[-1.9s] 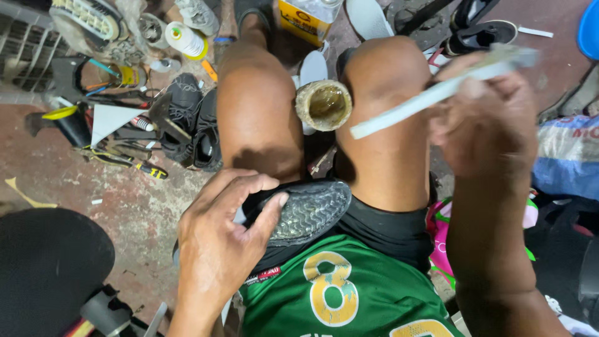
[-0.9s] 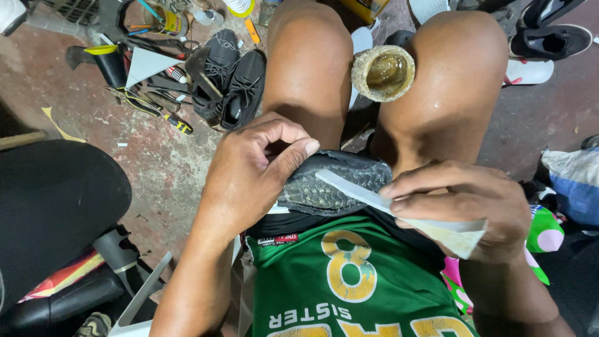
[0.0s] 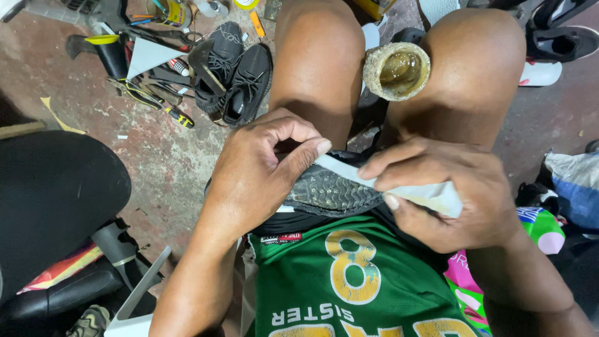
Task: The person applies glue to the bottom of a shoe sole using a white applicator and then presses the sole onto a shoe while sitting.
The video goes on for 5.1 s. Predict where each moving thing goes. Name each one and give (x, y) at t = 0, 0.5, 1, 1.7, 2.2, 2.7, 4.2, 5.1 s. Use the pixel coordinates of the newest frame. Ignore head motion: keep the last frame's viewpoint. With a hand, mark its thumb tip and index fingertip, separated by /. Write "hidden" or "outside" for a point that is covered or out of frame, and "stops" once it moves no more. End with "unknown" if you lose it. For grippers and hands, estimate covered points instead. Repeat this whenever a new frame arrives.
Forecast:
black shoe with worn treaded sole: (314, 187) (309, 193) (312, 188) (317, 185) (320, 181) (323, 179) (312, 177) (313, 176)
white glue applicator strip: (388, 187) (366, 195) (399, 191) (410, 191) (541, 92) (437, 63) (391, 185) (404, 186)
left hand: (322, 145)/(316, 140) (322, 146)/(316, 140) (321, 143)/(314, 140) (322, 142)/(315, 139) (316, 141)/(309, 139) (314, 144)/(310, 141) (320, 131)/(312, 130) (323, 131)/(315, 130)
right hand: (388, 197)/(384, 181) (364, 202)/(360, 191) (394, 200)/(394, 183) (395, 193)/(406, 177) (511, 112)/(527, 107) (427, 75)/(428, 57) (383, 188)/(394, 180) (383, 183)/(403, 169)

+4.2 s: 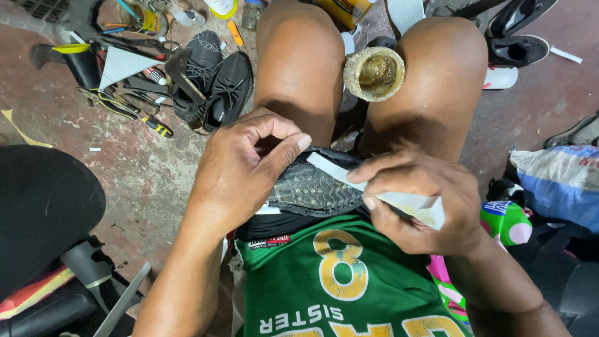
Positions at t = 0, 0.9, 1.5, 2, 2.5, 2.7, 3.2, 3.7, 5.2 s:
black shoe with worn treaded sole: (298, 185) (299, 185) (304, 184) (307, 187) (311, 182) (315, 181) (336, 171) (312, 193) (321, 183)
white glue applicator strip: (374, 191) (386, 192) (432, 221) (401, 166) (375, 133) (379, 131) (380, 111) (488, 131) (409, 71)
left hand: (305, 141)/(296, 139) (307, 141)/(299, 140) (303, 142)/(294, 139) (291, 150)/(289, 152) (323, 174)/(318, 138) (323, 160)/(321, 138) (327, 150)/(325, 129) (313, 158)/(314, 144) (318, 151)/(320, 139)
right hand: (367, 194)/(377, 186) (367, 190)/(385, 176) (418, 224)/(435, 216) (376, 181)/(392, 171) (353, 148)/(368, 138) (354, 145)/(369, 135) (357, 132)/(371, 115) (477, 130)/(474, 111) (397, 83)/(397, 68)

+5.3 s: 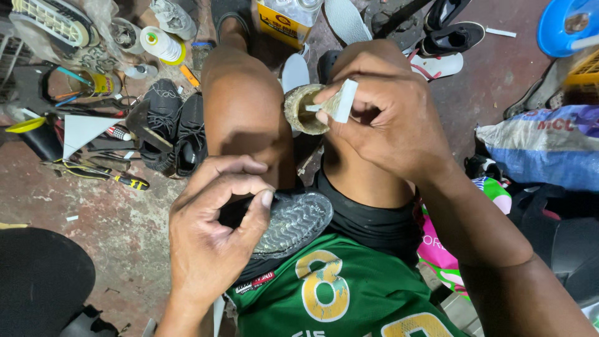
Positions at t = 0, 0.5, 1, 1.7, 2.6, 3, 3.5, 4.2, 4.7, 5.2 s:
black shoe with worn treaded sole: (275, 227) (281, 225) (277, 224) (277, 227) (264, 224) (261, 222) (264, 225) (265, 220) (268, 225) (274, 227)
white glue applicator strip: (334, 103) (337, 100) (336, 101) (336, 115) (470, 172) (338, 221) (321, 209) (306, 216) (400, 135) (325, 119)
left hand: (265, 197)/(263, 187) (262, 201)/(264, 189) (255, 201)/(259, 193) (254, 203)/(259, 192) (257, 186)/(255, 181) (260, 178)/(256, 176) (262, 175)/(258, 175) (262, 175)/(259, 172) (256, 194)/(257, 193) (263, 203)/(260, 195)
right hand: (332, 117)/(323, 101) (336, 118)/(332, 78) (339, 122)/(353, 111) (337, 128)/(340, 108) (462, 180)/(450, 160) (375, 240)/(359, 228) (355, 228)/(330, 213) (345, 243)/(318, 220) (404, 149)/(414, 126) (337, 131)/(332, 115)

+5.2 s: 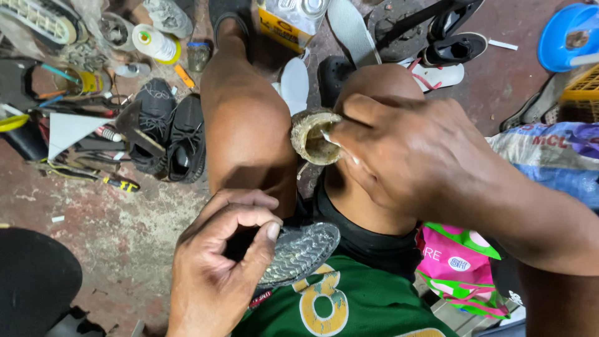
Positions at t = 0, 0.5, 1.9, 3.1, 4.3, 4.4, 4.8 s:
black shoe with worn treaded sole: (283, 255) (289, 249) (288, 244) (274, 252) (271, 259) (275, 257) (266, 266)
white glue applicator strip: (339, 145) (358, 139) hidden (411, 240) (309, 238) (308, 220) (305, 221)
left hand: (272, 229)/(269, 221) (276, 224)/(278, 217) (273, 219)/(275, 209) (274, 207)/(274, 202) (274, 206)/(274, 204) (272, 206)/(274, 203) (254, 210)/(261, 185)
right hand: (351, 158)/(346, 141) (356, 147)/(342, 130) (362, 164)/(357, 143) (411, 238)/(414, 217) (369, 251)/(342, 246) (381, 234)/(348, 228) (357, 232)/(322, 220)

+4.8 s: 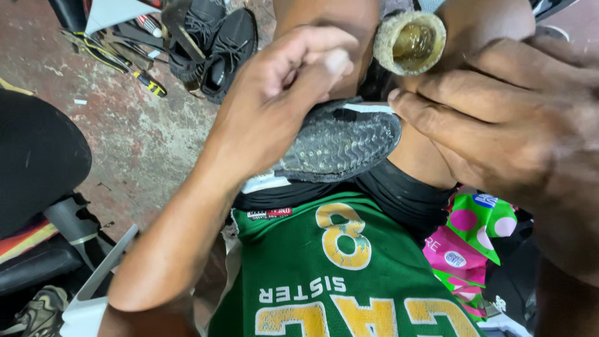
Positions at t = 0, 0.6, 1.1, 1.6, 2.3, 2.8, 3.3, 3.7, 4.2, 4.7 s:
black shoe with worn treaded sole: (320, 145) (320, 140) (323, 139) (325, 133) (333, 125) (337, 130) (336, 127) (335, 125) (332, 121) (354, 124)
white glue applicator strip: (379, 109) (381, 104) (384, 101) (387, 107) (391, 112) (477, 57) (439, 48) (416, 42) (414, 94) (413, 135)
left hand: (337, 69)/(347, 51) (318, 144)/(308, 99) (324, 139)/(316, 96) (325, 135)/(313, 90) (326, 129)/(319, 77) (323, 132)/(318, 76) (323, 132)/(314, 80) (322, 131)/(317, 76) (324, 126)/(316, 69) (344, 118)/(370, 58)
right hand: (433, 136)/(404, 107) (452, 128)/(399, 95) (432, 107)/(380, 102) (423, 137)/(383, 108) (431, 156)/(404, 123) (504, 76)/(515, 60) (433, 50)/(434, 35) (435, 52)/(432, 40) (541, 121)/(546, 99) (430, 156)/(435, 139)

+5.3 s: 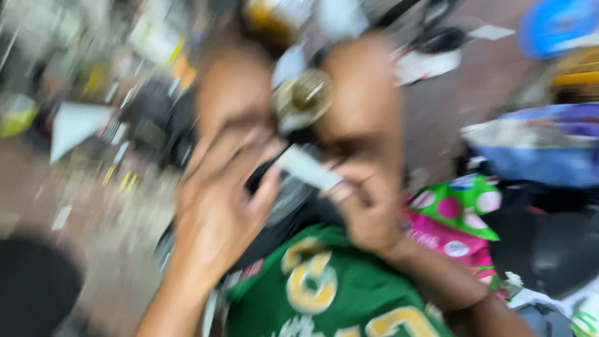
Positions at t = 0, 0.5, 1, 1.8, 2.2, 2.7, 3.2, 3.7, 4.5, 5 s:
black shoe with worn treaded sole: (281, 195) (286, 193) (269, 197) (270, 193) (257, 197) (242, 210) (245, 206) (243, 206) (246, 214) (246, 211)
white glue applicator strip: (314, 171) (307, 170) (329, 184) (305, 181) (370, 143) (324, 168) (320, 178) (333, 186) (343, 158) (343, 160)
left hand: (268, 178)/(268, 153) (277, 162)/(275, 139) (271, 163)/(266, 155) (271, 159)/(266, 150) (232, 152)/(246, 124) (255, 235)/(208, 165) (253, 222)/(220, 161) (251, 220)/(217, 160) (248, 185)/(249, 173) (262, 208)/(249, 170)
right hand: (336, 183)/(331, 175) (337, 182)/(328, 169) (362, 195)/(355, 188) (341, 210)/(320, 190) (355, 168)/(353, 143) (297, 190)/(297, 163) (290, 190)/(317, 181) (290, 190)/(319, 184) (297, 192)/(327, 174) (297, 194)/(328, 175)

